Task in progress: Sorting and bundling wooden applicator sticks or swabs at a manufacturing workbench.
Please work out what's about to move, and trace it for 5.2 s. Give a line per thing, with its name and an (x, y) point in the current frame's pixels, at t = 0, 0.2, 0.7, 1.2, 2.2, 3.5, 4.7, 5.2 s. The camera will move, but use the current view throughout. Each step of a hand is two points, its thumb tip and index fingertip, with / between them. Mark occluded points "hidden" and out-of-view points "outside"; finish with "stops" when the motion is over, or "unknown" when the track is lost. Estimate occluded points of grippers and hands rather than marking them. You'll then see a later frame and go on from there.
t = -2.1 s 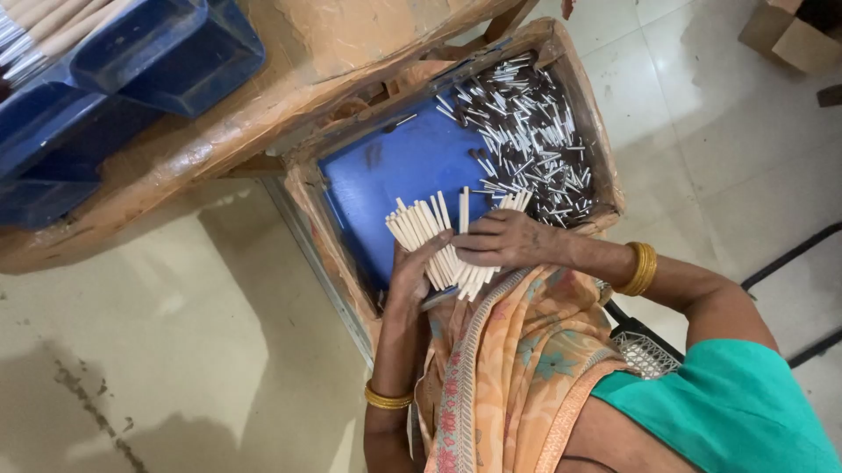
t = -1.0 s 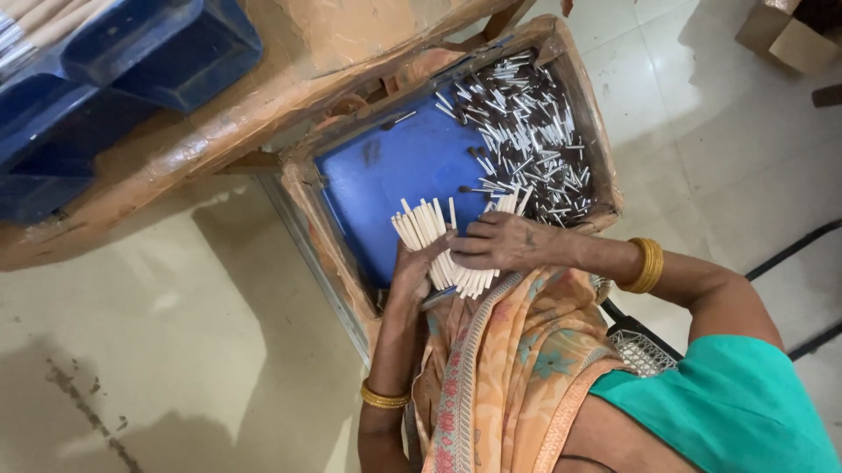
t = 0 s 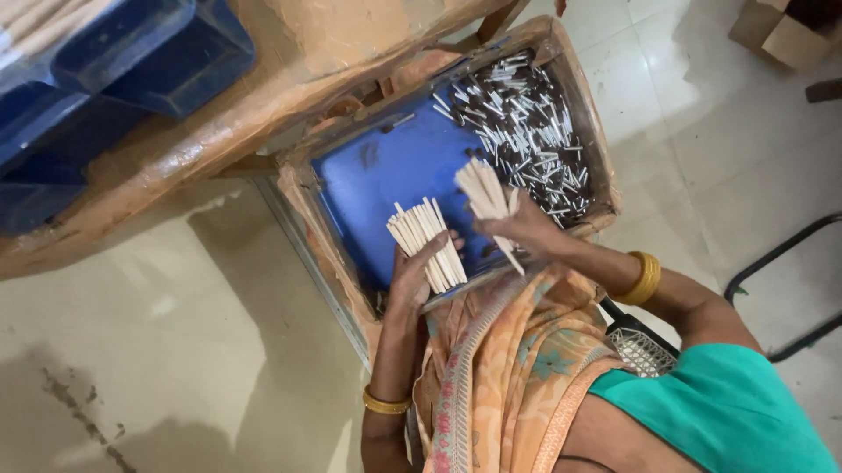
bundle of wooden sticks: (487, 201) (468, 264) (484, 271) (475, 218) (470, 207) (476, 273) (470, 264) (479, 239)
left hand: (442, 237)/(441, 225) (441, 237)/(435, 221) (443, 236)/(438, 221) (444, 255)/(447, 226) (454, 254)/(442, 216) (438, 250)/(437, 224) (433, 252)/(429, 215) (435, 252)/(429, 205)
right hand: (475, 229)/(472, 208) (477, 247)/(447, 245) (463, 257)/(464, 244) (477, 249)/(462, 215) (452, 230)/(449, 218) (456, 267)/(450, 253) (472, 256)/(451, 255) (466, 250)/(460, 219)

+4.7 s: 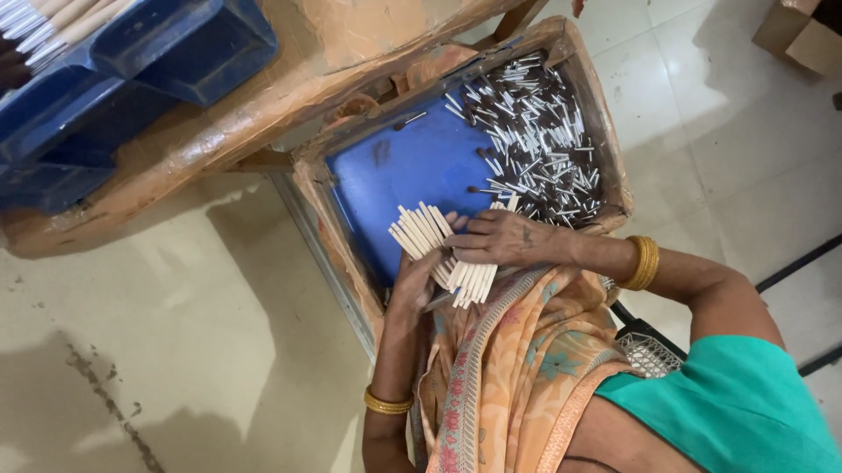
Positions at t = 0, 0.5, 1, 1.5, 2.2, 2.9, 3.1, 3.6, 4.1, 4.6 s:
bundle of wooden sticks: (480, 263) (490, 239) (462, 207) (474, 268) (470, 204) (466, 267) (478, 273) (460, 214) (463, 186) (401, 156)
left hand: (444, 249)/(441, 213) (446, 249)/(441, 203) (453, 246)/(438, 210) (446, 254)/(449, 219) (444, 246)/(436, 208) (441, 258)/(445, 216) (438, 251)/(443, 212) (427, 233)/(438, 213) (433, 227)/(442, 219) (448, 234)/(460, 230)
right hand: (482, 255)/(462, 253) (476, 249)/(471, 218) (449, 228)/(445, 199) (462, 252)/(450, 244) (455, 226)/(455, 201) (469, 256)/(446, 257) (462, 271)/(456, 244) (449, 239)/(435, 213) (455, 210)/(451, 200) (407, 188)/(397, 161)

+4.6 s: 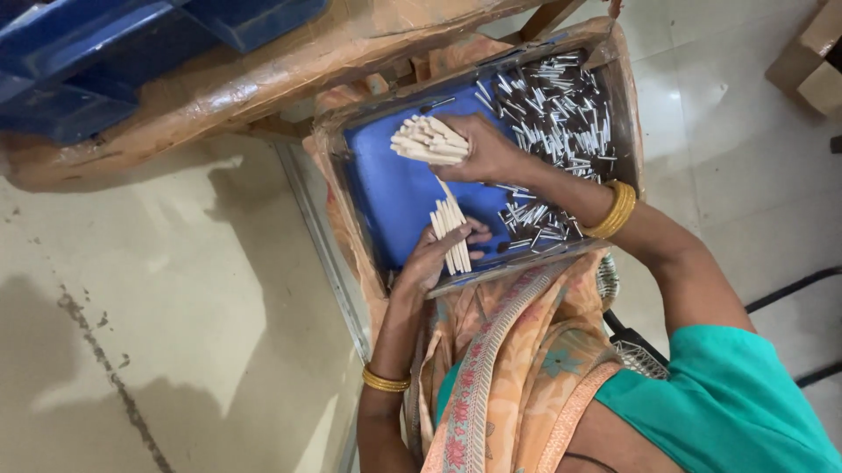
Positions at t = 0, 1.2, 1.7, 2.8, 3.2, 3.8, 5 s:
bundle of wooden sticks: (432, 141) (486, 194) outside outside outside outside outside
left hand: (465, 226)/(476, 224) (474, 191)/(484, 179) outside outside outside outside outside
right hand: (433, 174)/(426, 146) (481, 235)/(492, 174) (467, 1)/outside outside (663, 87)/(658, 47) outside outside

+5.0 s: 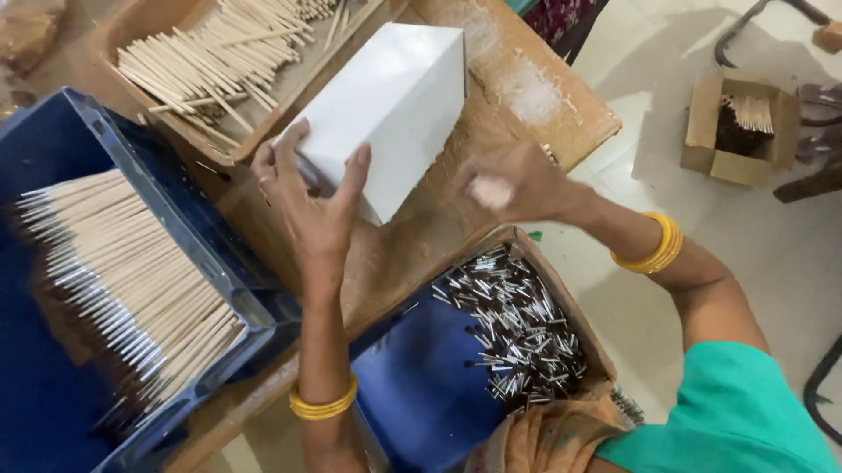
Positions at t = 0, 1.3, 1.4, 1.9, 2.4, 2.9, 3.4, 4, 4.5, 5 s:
bundle of wooden sticks: (492, 192) (437, 98) (418, 103) (410, 109) (426, 91) (527, 31) (552, 34) (479, 344) (452, 425) (435, 412)
white cardboard box: (375, 118) (180, 114) (195, 105) (211, 94) (214, 90) (330, 112) (387, 117) (372, 145) stops
left hand: (368, 156)/(304, 127) (251, 230)/(273, 170) (253, 216)/(272, 170) (265, 209)/(271, 167) (269, 206)/(277, 164) (333, 220)/(289, 195) (414, 192)/(353, 156) (460, 355)/(500, 341) (469, 428)/(463, 410) (456, 410)/(448, 397)
right hand: (463, 195)/(457, 188) (403, 85)/(417, 77) (381, 105)/(395, 95) (369, 118)/(384, 108) (393, 65)/(403, 64) outside (521, 8)/(536, 5) (496, 421)/(493, 418) (451, 331)/(448, 306) (461, 318)/(446, 309)

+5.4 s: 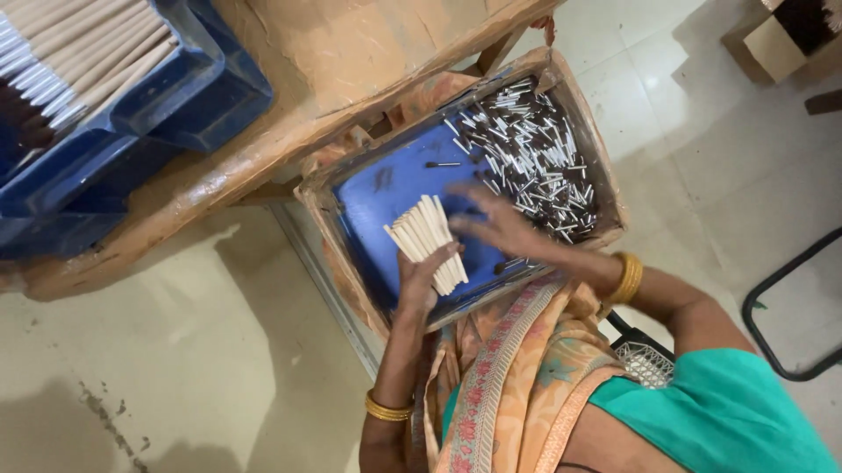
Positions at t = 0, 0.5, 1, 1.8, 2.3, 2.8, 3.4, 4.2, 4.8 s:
bundle of wooden sticks: (429, 244) (433, 246) (398, 264) (392, 263) (404, 254) (424, 254) (408, 249) (446, 261) (398, 263)
bunch of wooden sticks: hidden (460, 221) (355, 111) (343, 34) stops
wooden-handled brush: hidden hidden hidden hidden (426, 242) (433, 204) (397, 208) (345, 249) (345, 249)
wooden-handled brush: hidden hidden hidden hidden hidden hidden hidden (447, 225) (422, 240)
left hand: (452, 246)/(443, 229) (451, 246)/(441, 231) (416, 257)/(409, 245) (415, 260)/(409, 248) (423, 246)/(424, 238) (434, 255)/(425, 239) (435, 249)/(427, 238) (453, 257)/(440, 247) (420, 257)/(417, 246)
right hand: (455, 222)/(451, 191) (449, 235)/(446, 233) (383, 111)/(352, 74) (454, 173)/(446, 158) (452, 175)/(448, 181) (434, 187)/(448, 189) (443, 173)/(439, 178) (451, 199)/(452, 207) (441, 182)/(440, 185)

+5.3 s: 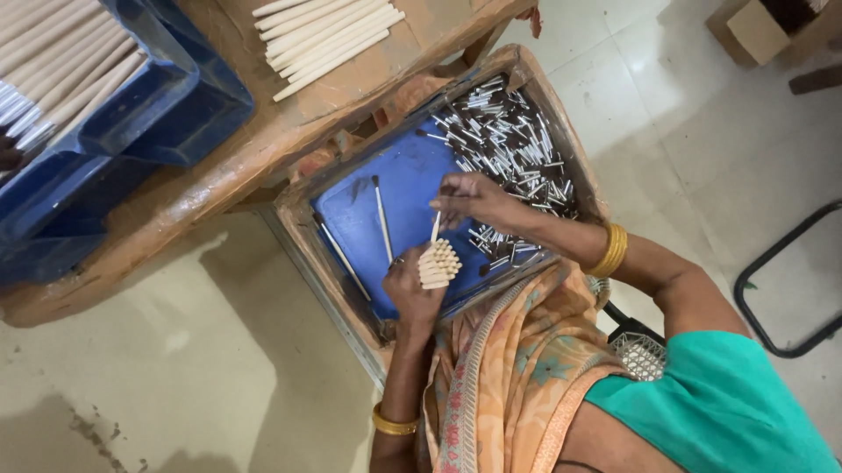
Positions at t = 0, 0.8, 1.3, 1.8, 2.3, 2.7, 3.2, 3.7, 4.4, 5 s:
bundle of wooden sticks: (438, 264) (397, 261) (442, 266) (394, 263) (407, 256) (402, 276) (397, 263) (421, 266) (397, 263) (425, 263)
wooden-handled brush: hidden (413, 259) (439, 234) (355, 270) stops
wooden-handled brush: hidden hidden hidden hidden (435, 251) (418, 220) (418, 220) (418, 220) (418, 220) hidden
wooden-handled brush: hidden hidden hidden hidden hidden hidden (421, 252) (412, 203) (362, 211) (362, 211)
wooden-handled brush: hidden hidden hidden hidden hidden hidden hidden hidden (420, 255) (425, 221)
left hand: (438, 254)/(429, 245) (417, 251)/(418, 245) (432, 264)/(427, 252) (422, 258)/(406, 245) (437, 249)/(434, 240) (424, 273)/(419, 271) (419, 254)/(421, 245) (430, 264)/(422, 256) (416, 253)/(420, 246) (424, 263)/(417, 248)
right hand: (438, 201)/(439, 206) (434, 191)/(431, 195) (444, 167)/(460, 162) (454, 140)/(454, 131) (446, 202)/(446, 203) (436, 154)/(434, 145) (429, 190)/(428, 196) (445, 138)/(444, 124) (436, 196)/(430, 198) (426, 204)/(427, 201)

